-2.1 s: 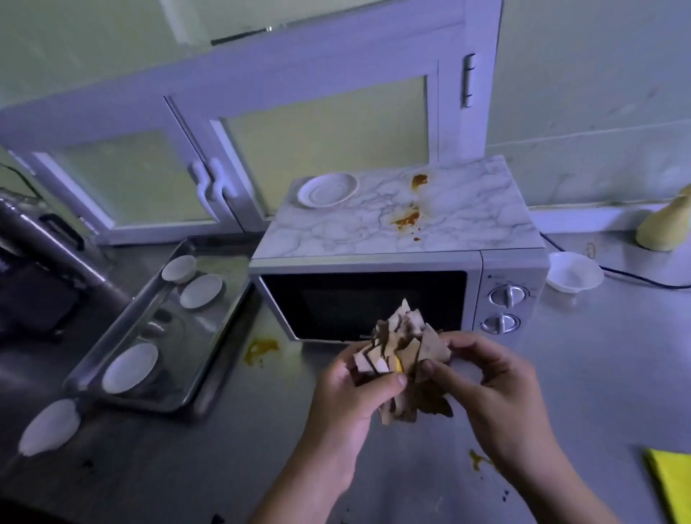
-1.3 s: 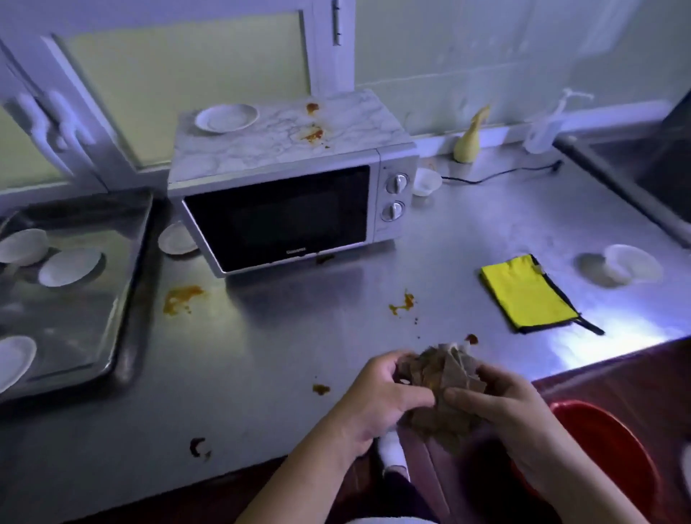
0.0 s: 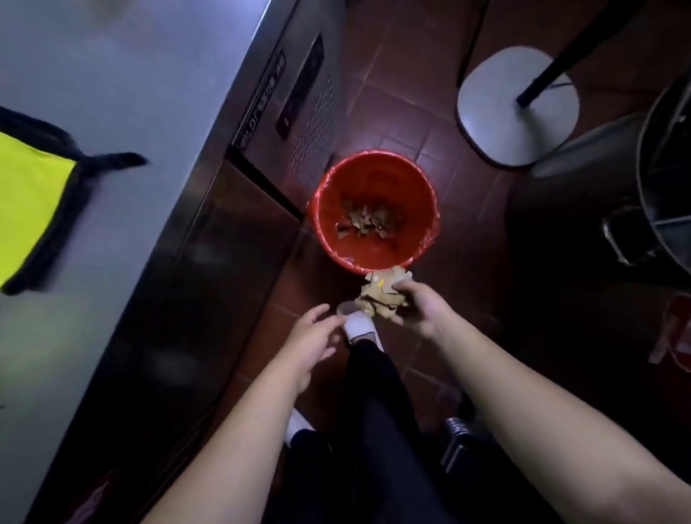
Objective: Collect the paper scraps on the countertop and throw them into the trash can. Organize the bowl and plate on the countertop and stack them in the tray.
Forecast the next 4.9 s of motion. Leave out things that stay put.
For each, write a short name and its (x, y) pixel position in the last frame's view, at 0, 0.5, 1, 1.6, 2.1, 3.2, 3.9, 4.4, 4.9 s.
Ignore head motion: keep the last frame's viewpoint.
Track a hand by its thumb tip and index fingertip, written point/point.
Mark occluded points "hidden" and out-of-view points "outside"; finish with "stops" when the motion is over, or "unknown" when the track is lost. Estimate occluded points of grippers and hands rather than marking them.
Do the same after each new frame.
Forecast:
bunch of brown paper scraps: (383, 293) (370, 227) (370, 227) (370, 227) (370, 227) (370, 227) hidden hidden hidden
left hand: (346, 316)/(336, 301) (323, 328)/(313, 311) (127, 517)/(114, 485) outside outside outside outside unknown
right hand: (390, 292)/(386, 291) (383, 245)/(381, 249) (227, 389)/(212, 395) outside outside outside outside outside outside

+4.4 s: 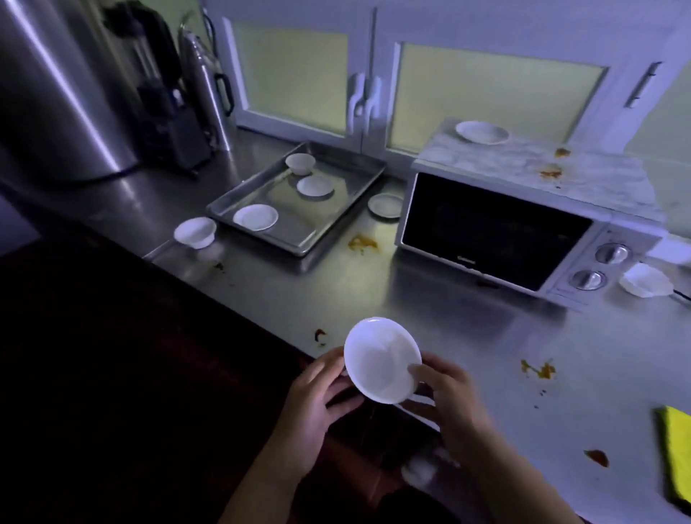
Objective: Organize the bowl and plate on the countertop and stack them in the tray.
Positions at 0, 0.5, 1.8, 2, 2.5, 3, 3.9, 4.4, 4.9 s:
small white bowl: (382, 360) (248, 268) (185, 217) (184, 203) (248, 205) (285, 213) stops
small white plate: (315, 187) (315, 187) (315, 187) (315, 187) (315, 187) (315, 187) (315, 187) (291, 185) (251, 213)
left hand: (348, 357)/(357, 349) (226, 287)/(226, 276) (175, 222)/(191, 217) (177, 210)/(184, 197) (239, 208)/(249, 202) (270, 216)/(281, 208) (229, 205)/(235, 202) (227, 205)/(234, 198) (205, 206)/(213, 197)
right hand: (408, 373)/(399, 358) (281, 277)/(271, 270) (200, 224)/(203, 224) (203, 217)/(205, 209) (267, 216)/(266, 203) (307, 214)/(306, 216) (289, 190)/(319, 172) (272, 189)/(299, 167) (237, 228)/(248, 196)

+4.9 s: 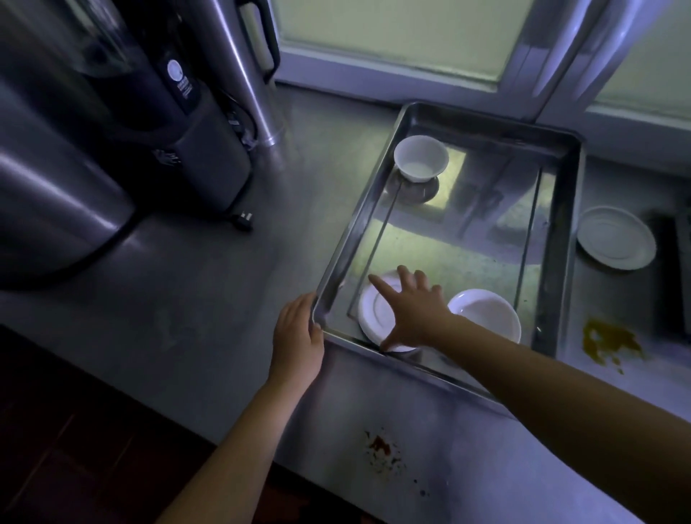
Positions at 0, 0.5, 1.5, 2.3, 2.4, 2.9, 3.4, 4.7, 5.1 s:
small white bowl: hidden hidden hidden hidden hidden (394, 373) (371, 437) hidden hidden
small white bowl: (421, 158) (421, 158) (414, 160) (478, 329) (476, 328) (425, 371) (407, 437) (486, 318) (486, 318)
small white plate: (392, 310) (387, 291) stops
left hand: (313, 323)/(317, 295) (313, 325)/(311, 300) (296, 296)/(278, 274) (295, 299)/(281, 275) (295, 300)/(283, 275) (368, 421)/(371, 316) (374, 517)/(393, 370) (433, 327)/(415, 294) (428, 334)/(410, 309)
right hand: (379, 350)/(372, 271) (359, 324)/(371, 253) (388, 174)/(420, 133) (449, 350)/(475, 292) (445, 347)/(471, 294) (414, 403)/(426, 318) (375, 512)/(417, 374) (599, 276)/(637, 253) (571, 238)/(616, 200)

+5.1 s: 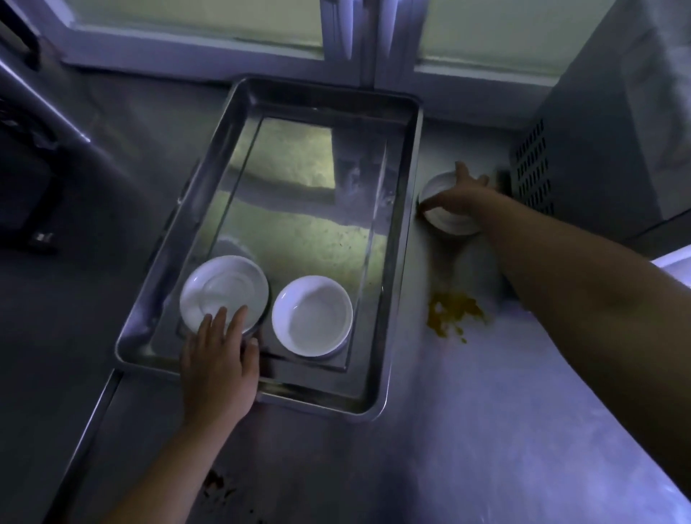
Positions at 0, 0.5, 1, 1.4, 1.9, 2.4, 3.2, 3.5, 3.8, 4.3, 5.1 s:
small white plate: (453, 203) (444, 220) (200, 299) (222, 297) stops
left hand: (251, 342)/(242, 314) (204, 369)/(219, 328) (106, 410)/(114, 364) (62, 404)/(62, 366) (135, 376)/(136, 352) outside outside outside outside outside outside
right hand: (414, 208)/(456, 162) (397, 243)/(453, 169) (188, 356)/(171, 253) (183, 340)/(206, 254) (201, 369)/(246, 301) outside outside outside outside outside outside

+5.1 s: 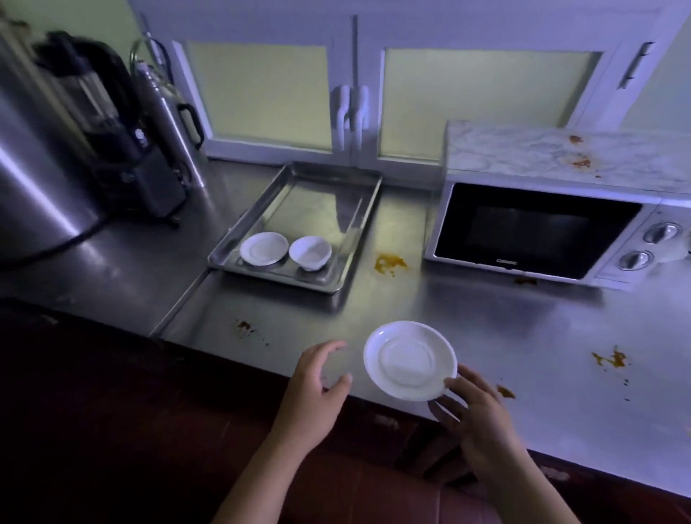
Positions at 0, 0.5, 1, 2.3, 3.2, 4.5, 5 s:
small white bowl: (676, 248) (676, 248) (676, 248) (676, 248) (676, 248) (690, 239) outside
small white plate: (410, 360) (315, 300) (264, 229) (263, 248) stops
left hand: (347, 376)/(349, 345) (222, 376)/(221, 354) (179, 308)/(179, 293) (186, 292)/(188, 283) (453, 418)/(462, 414) (680, 253)/(666, 252) (689, 283)/(684, 282)
right hand: (441, 385)/(439, 368) (340, 312)/(340, 293) (281, 215)/(275, 207) (241, 233)/(253, 220) (545, 468)/(536, 454) outside outside

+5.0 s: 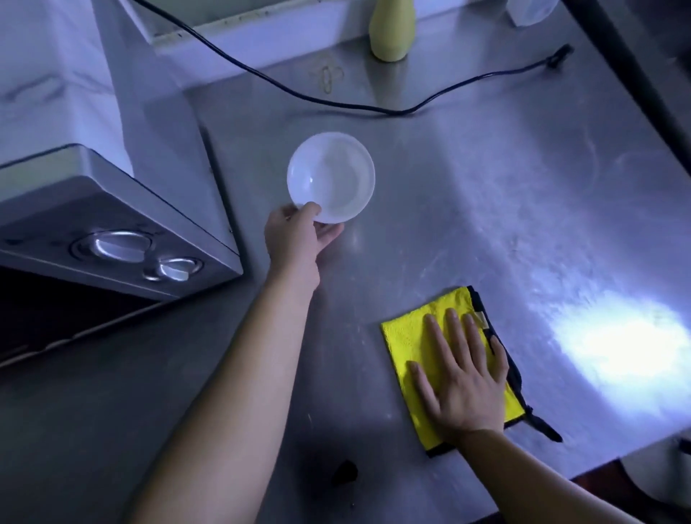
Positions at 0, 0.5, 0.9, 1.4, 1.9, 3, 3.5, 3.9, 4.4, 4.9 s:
small white bowl: (330, 177) outside outside hidden outside outside hidden hidden outside outside
left hand: (317, 214)/(317, 209) outside outside outside outside outside outside outside outside outside
right hand: (417, 363)/(436, 317) (421, 374)/(432, 326) outside outside outside outside outside outside outside outside

